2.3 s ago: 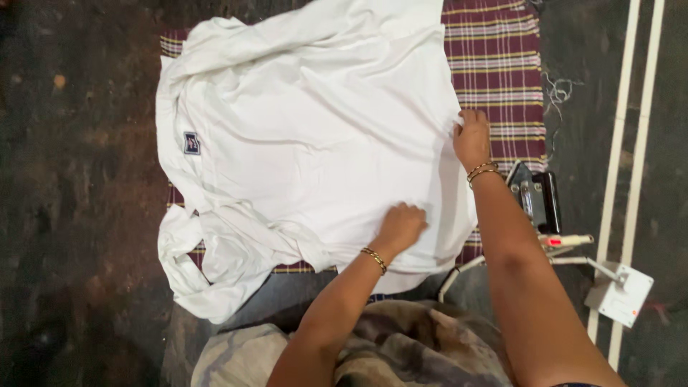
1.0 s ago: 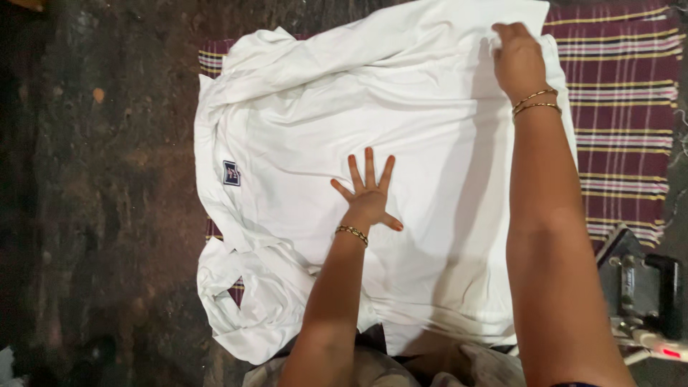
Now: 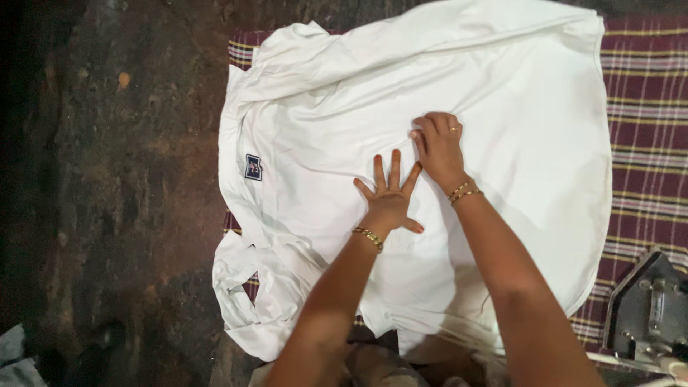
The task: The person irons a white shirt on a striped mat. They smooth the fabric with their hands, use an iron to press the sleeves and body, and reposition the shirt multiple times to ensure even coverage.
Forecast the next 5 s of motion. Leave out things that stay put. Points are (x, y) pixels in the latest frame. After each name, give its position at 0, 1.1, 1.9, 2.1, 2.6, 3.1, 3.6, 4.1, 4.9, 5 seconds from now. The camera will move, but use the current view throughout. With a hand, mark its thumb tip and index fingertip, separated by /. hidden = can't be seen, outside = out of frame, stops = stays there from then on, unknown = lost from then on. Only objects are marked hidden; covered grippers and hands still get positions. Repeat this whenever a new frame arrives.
white shirt: (414, 177) (446, 164) (446, 168) (446, 167) (447, 168) (445, 171) (446, 169) (448, 167) stops
left hand: (417, 235)/(415, 167) (300, 9)/(299, 0) (324, 43)/(313, 30) (297, 5)/outside (263, 73)/(249, 66) (250, 128)/(238, 96) (292, 48)/(294, 53) (281, 38)/(286, 30) (339, 98)/(343, 91) (348, 90)/(344, 70)
right hand: (414, 134)/(415, 123) (446, 132)/(453, 113) (444, 136)/(452, 115) (443, 135)/(452, 114) (441, 136)/(451, 114) (443, 135)/(454, 114) (442, 135)/(452, 114) (443, 132)/(454, 111) (444, 130)/(456, 107) (445, 129)/(457, 106)

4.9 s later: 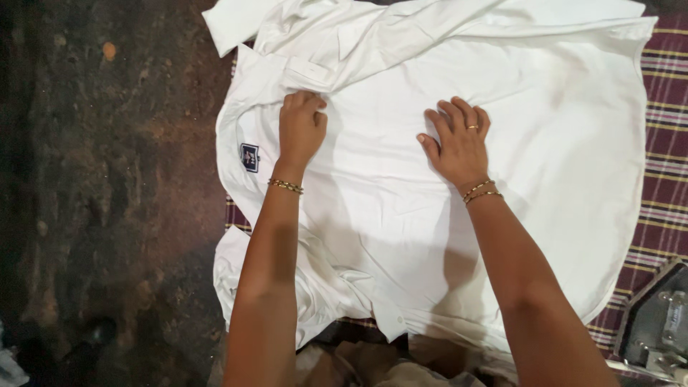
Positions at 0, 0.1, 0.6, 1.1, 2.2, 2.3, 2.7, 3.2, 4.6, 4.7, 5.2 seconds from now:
white shirt: (425, 170) (424, 169) (423, 169) (419, 169) (413, 162) (412, 161) (417, 161) stops
left hand: (315, 110)/(318, 103) (324, 102)/(318, 83) (349, 76)/(347, 53) (345, 58)/(333, 31) (376, 77)/(369, 55) (375, 78)/(370, 56) (377, 79)/(371, 58) (376, 78)/(369, 58) (377, 81)/(370, 60) (376, 83)/(369, 61) (382, 85)/(370, 60)
right hand: (420, 137)/(429, 114) (421, 136)/(430, 113) (422, 134)/(431, 113) (422, 136)/(432, 113) (669, 31)/(671, 22) (667, 19)/(653, 22) (614, 50)/(629, 9) (634, 55)/(633, 44) (473, 102)/(490, 70) (506, 83)/(536, 47) (482, 125)/(512, 92)

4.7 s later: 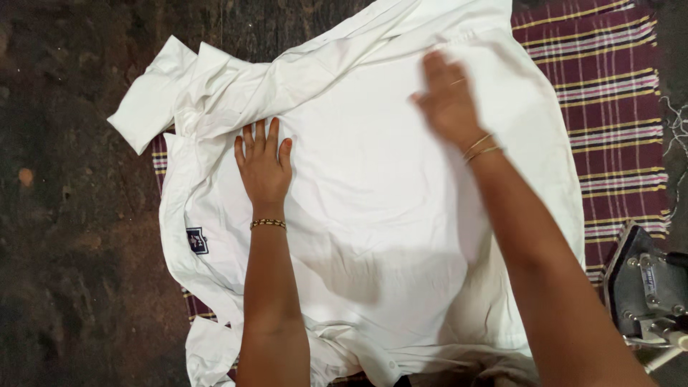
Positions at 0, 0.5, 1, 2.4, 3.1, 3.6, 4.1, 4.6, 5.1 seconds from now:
white shirt: (361, 196) (361, 196) (361, 196) (320, 228) (324, 220) (353, 223) (371, 210) (380, 202) (372, 206)
metal iron with black handle: (649, 282) (649, 282) (649, 282) (649, 282) (649, 282) (649, 282) (643, 285) (636, 257) (572, 243)
left hand: (288, 138)/(274, 119) (295, 138)/(275, 118) (294, 146)/(276, 122) (204, 352)/(182, 350) (201, 341)/(196, 349) (344, 341)/(346, 316) (511, 369)/(505, 330) (542, 345)/(545, 332) (555, 345)/(559, 326)
right hand: (414, 98)/(428, 58) (406, 143)/(422, 104) (463, 154)/(482, 119) (368, 333)/(341, 326) (383, 334)/(361, 334) (461, 316)/(450, 316) (645, 260)/(671, 246) (656, 239)/(675, 239) (577, 232)/(592, 216)

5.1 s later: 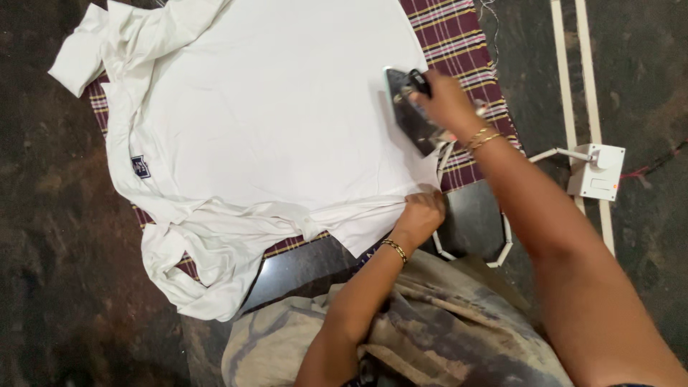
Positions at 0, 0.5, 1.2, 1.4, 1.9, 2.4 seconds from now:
white shirt: (269, 127) (268, 123) (247, 115) (241, 112) (232, 102) (233, 107)
metal iron with black handle: (417, 111) (405, 143) (418, 165) (423, 161) (413, 154) (414, 146)
left hand: (432, 207)/(433, 191) (425, 213)/(424, 208) (409, 97)/(412, 97) (428, 107)/(433, 110) (421, 106)/(427, 111) (420, 83)/(419, 84)
right hand: (411, 96)/(422, 81) (395, 126)/(406, 119) (398, 154)/(406, 146) (396, 160)/(402, 147) (391, 164)/(400, 152) (403, 146)/(414, 136)

